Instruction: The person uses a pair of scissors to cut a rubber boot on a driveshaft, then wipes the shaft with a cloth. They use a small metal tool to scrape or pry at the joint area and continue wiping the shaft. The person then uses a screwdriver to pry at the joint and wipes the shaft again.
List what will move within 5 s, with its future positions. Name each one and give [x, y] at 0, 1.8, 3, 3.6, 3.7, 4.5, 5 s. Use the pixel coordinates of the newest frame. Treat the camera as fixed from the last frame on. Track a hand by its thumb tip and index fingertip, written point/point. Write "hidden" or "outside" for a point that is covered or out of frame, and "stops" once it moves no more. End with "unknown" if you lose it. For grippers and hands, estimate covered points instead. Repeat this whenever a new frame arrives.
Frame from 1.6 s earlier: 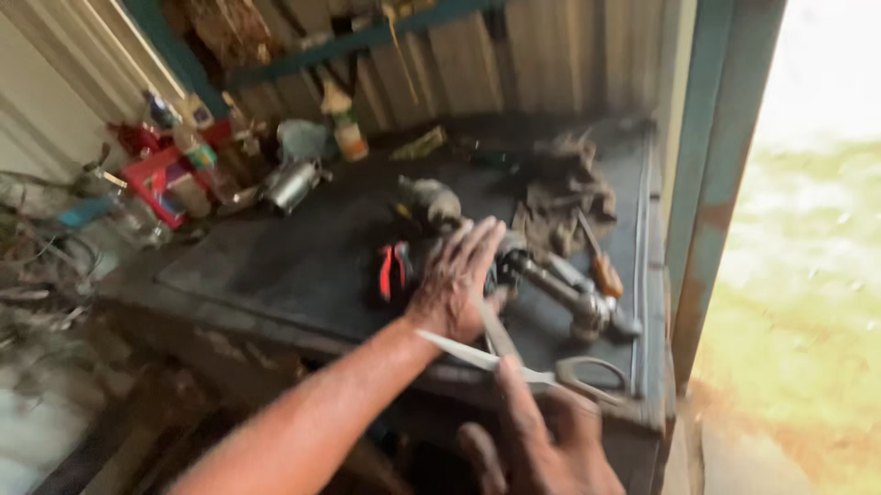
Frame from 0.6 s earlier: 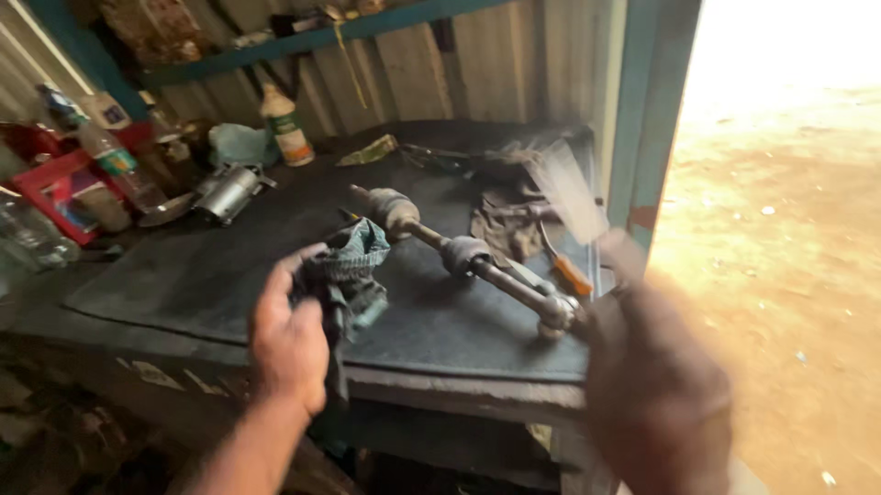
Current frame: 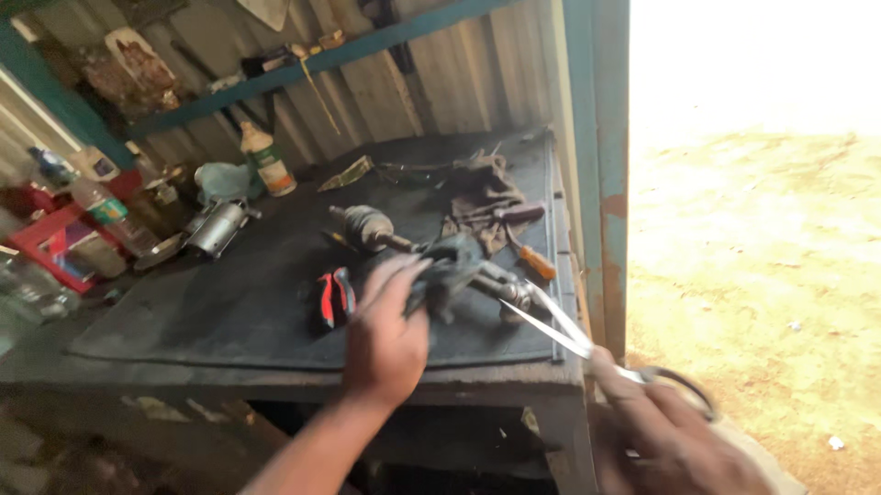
metal scissors with dark handles: [595, 357] hidden [562, 323] [557, 340] [565, 343] [558, 328] [565, 317]
dark green cloth: [447, 272] [488, 217] [469, 227] [458, 227] [460, 232] stops
driveshaft with rubber boots: [427, 257] [445, 199] [413, 211] [401, 211] [400, 216] [411, 217] [409, 217]
left hand: [417, 306]/[422, 265] [489, 225]/[479, 223] [467, 238]/[462, 228] [454, 240]/[451, 230] [454, 243]/[450, 235] [463, 246]/[458, 236] [461, 245]/[457, 233]

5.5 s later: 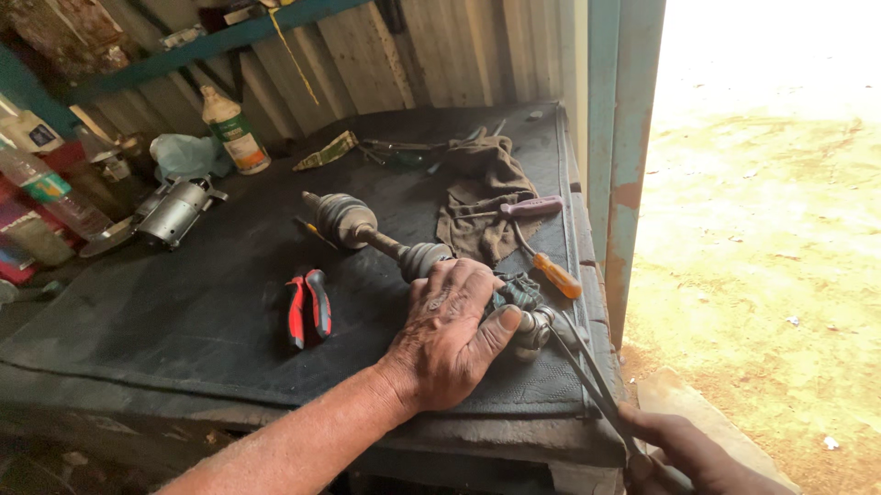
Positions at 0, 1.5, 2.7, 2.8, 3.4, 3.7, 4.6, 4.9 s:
metal scissors with dark handles: [615, 415] [640, 414] [602, 435] [602, 434] [622, 451] [620, 434] [630, 419] [654, 405]
dark green cloth: [518, 293] [532, 304] [516, 306] [515, 304] [529, 312] [538, 303] [540, 294] [540, 291]
driveshaft with rubber boots: [423, 260] [427, 273] [411, 275] [411, 275] [422, 280] [438, 272] [439, 265] [439, 262]
left hand: [513, 319]/[500, 286] [527, 331]/[510, 298] [511, 331]/[498, 297] [510, 330]/[497, 297] [512, 325]/[503, 310] [521, 319]/[514, 300] [526, 308]/[516, 289] [527, 307]/[520, 285]
right hand: [631, 467]/[622, 422] [662, 472]/[648, 421] [626, 461]/[619, 431] [626, 461]/[618, 430] [674, 481]/[641, 457] [672, 453]/[637, 441] [675, 427]/[648, 423] [695, 407]/[653, 408]

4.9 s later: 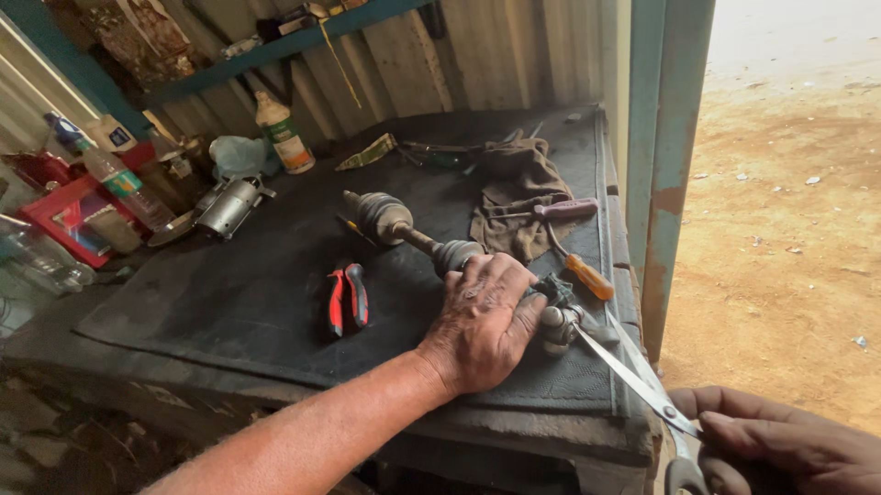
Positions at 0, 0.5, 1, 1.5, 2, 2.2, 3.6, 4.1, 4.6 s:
metal scissors with dark handles: [669, 411] [672, 406] [659, 386] [658, 379] [666, 370] [669, 367] [667, 366] [678, 338] [675, 365]
dark green cloth: [552, 290] [557, 286] [559, 288] [563, 286] [564, 285] [567, 287] [573, 283] [584, 281] [571, 294]
driveshaft with rubber boots: [456, 258] [461, 253] [463, 255] [469, 253] [469, 252] [472, 253] [480, 251] [499, 249] [472, 261]
left hand: [538, 306]/[533, 284] [542, 303]/[538, 279] [545, 303]/[540, 280] [549, 301]/[544, 278] [548, 301]/[544, 278] [550, 301]/[546, 277] [557, 299]/[555, 276] [568, 296]/[565, 275] [556, 308]/[551, 286]
right hand: [711, 416]/[668, 415] [709, 426]/[681, 391] [701, 437]/[669, 375] [724, 438]/[676, 385] [727, 428]/[680, 377] [723, 420]/[681, 371] [728, 411]/[678, 366] [753, 376]/[696, 345] [788, 418]/[712, 374]

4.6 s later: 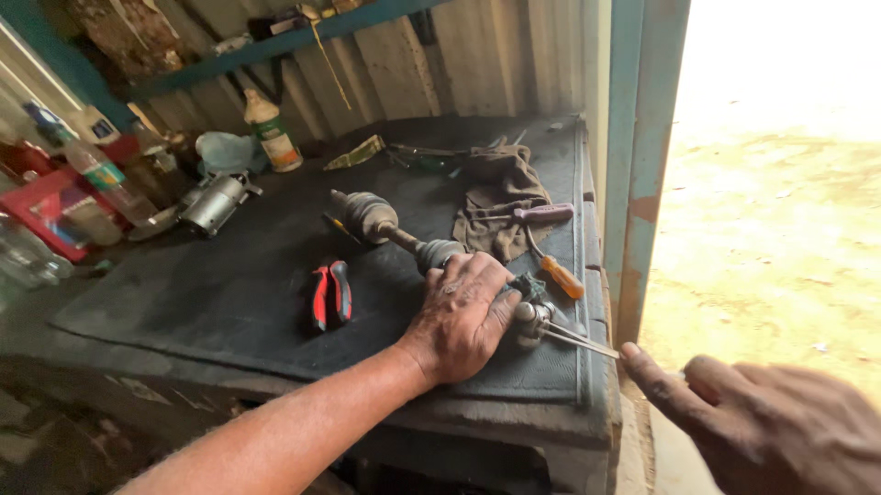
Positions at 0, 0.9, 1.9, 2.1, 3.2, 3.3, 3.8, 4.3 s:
metal scissors with dark handles: [622, 356] [744, 489] [732, 404] [701, 375] [611, 322] [607, 333] [580, 303] [446, 189]
dark green cloth: [527, 287] [528, 315] [510, 278] [498, 249] [460, 243] [468, 250] [477, 232] [457, 240]
driveshaft with rubber boots: [438, 256] [425, 287] [419, 250] [416, 226] [382, 220] [387, 229] [397, 211] [378, 214]
left hand: [513, 300]/[510, 280] [513, 328]/[509, 308] [498, 288]/[493, 272] [489, 261]/[485, 251] [448, 257]/[449, 253] [459, 260]/[456, 257] [465, 236]/[460, 240] [447, 232]/[437, 248]
right hand: [715, 402]/[654, 364] [767, 482]/[755, 458] [734, 395]/[740, 381] [716, 377]/[721, 363] [652, 368]/[664, 340] [631, 379]/[642, 350] [594, 339]/[606, 312] [494, 233]/[491, 207]

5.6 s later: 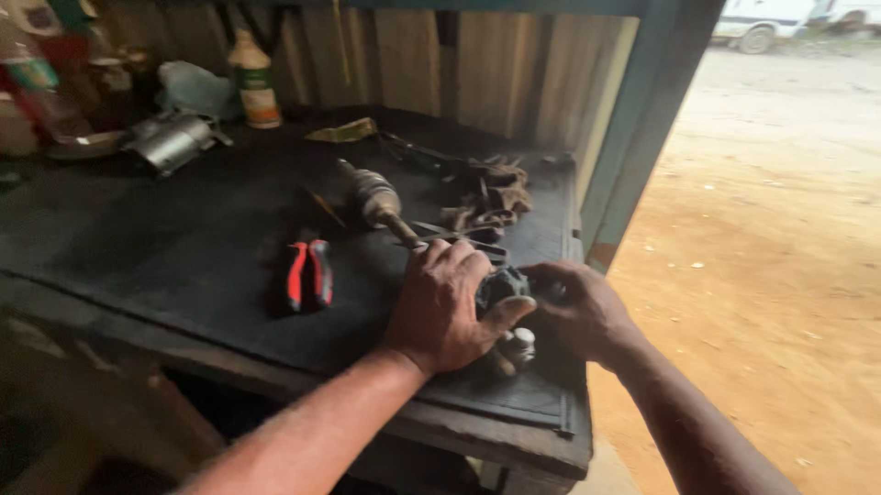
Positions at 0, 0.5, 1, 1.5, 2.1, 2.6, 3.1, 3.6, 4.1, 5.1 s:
dark green cloth: [501, 287] [488, 273] [483, 258] [485, 259] [479, 255] [488, 257] [536, 296] [728, 344] [503, 336] [502, 339]
driveshaft with rubber boots: [438, 261] [419, 253] [417, 249] [414, 247] [412, 248] [404, 247] [417, 277] [418, 281] [413, 269] [383, 260]
left hand: [530, 308]/[484, 283] [512, 309]/[469, 242] [517, 300]/[461, 224] [506, 295]/[465, 222] [507, 298]/[459, 214] [497, 286]/[459, 215] [485, 314]/[476, 252] [469, 313]/[478, 283] [480, 324]/[475, 325] [413, 280]/[416, 257]
right hand: [529, 291]/[527, 270] [510, 332]/[506, 308] [506, 325]/[501, 308] [505, 319]/[498, 308] [501, 317]/[496, 300] [512, 298]/[521, 258] [558, 308]/[543, 280] [646, 357]/[640, 324] [492, 362]/[515, 340] [504, 358]/[519, 335]

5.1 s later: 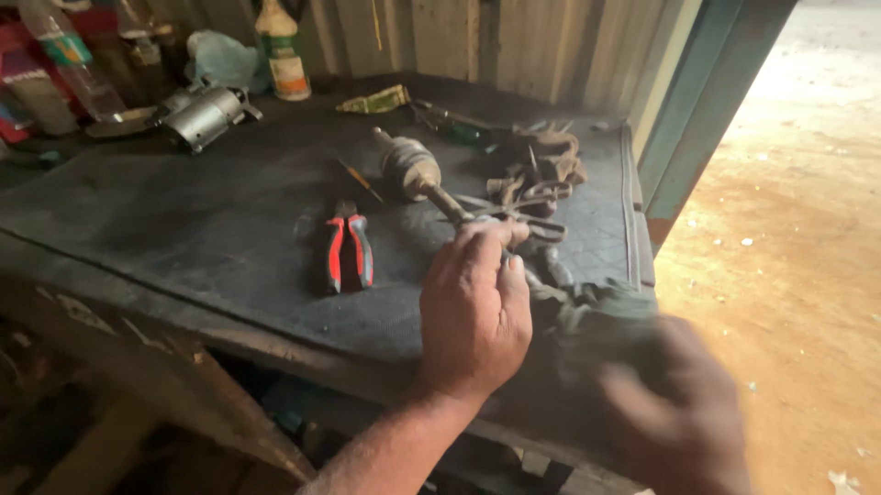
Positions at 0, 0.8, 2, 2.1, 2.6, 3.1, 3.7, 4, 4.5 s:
dark green cloth: [606, 327] [577, 308] [649, 441] outside [628, 371] [612, 333] [626, 377] [600, 412] [620, 462]
driveshaft with rubber boots: [478, 234] [482, 235] [461, 283] [461, 287] [470, 291] [464, 289] [467, 293] [472, 294] [463, 290]
left hand: [514, 258]/[519, 230] [441, 222]/[454, 210] [469, 243]/[450, 260] [467, 244]/[447, 262] [468, 250]/[457, 251] [469, 242]/[462, 244] [465, 237]/[464, 225] stops
right hand: [611, 350]/[625, 322] [557, 351]/[612, 292] [714, 436]/[713, 392] [871, 470]/[872, 417] [631, 361]/[619, 345] [640, 337]/[633, 322] [670, 403]/[660, 352] [625, 470]/[643, 374] [659, 491]/[636, 442]

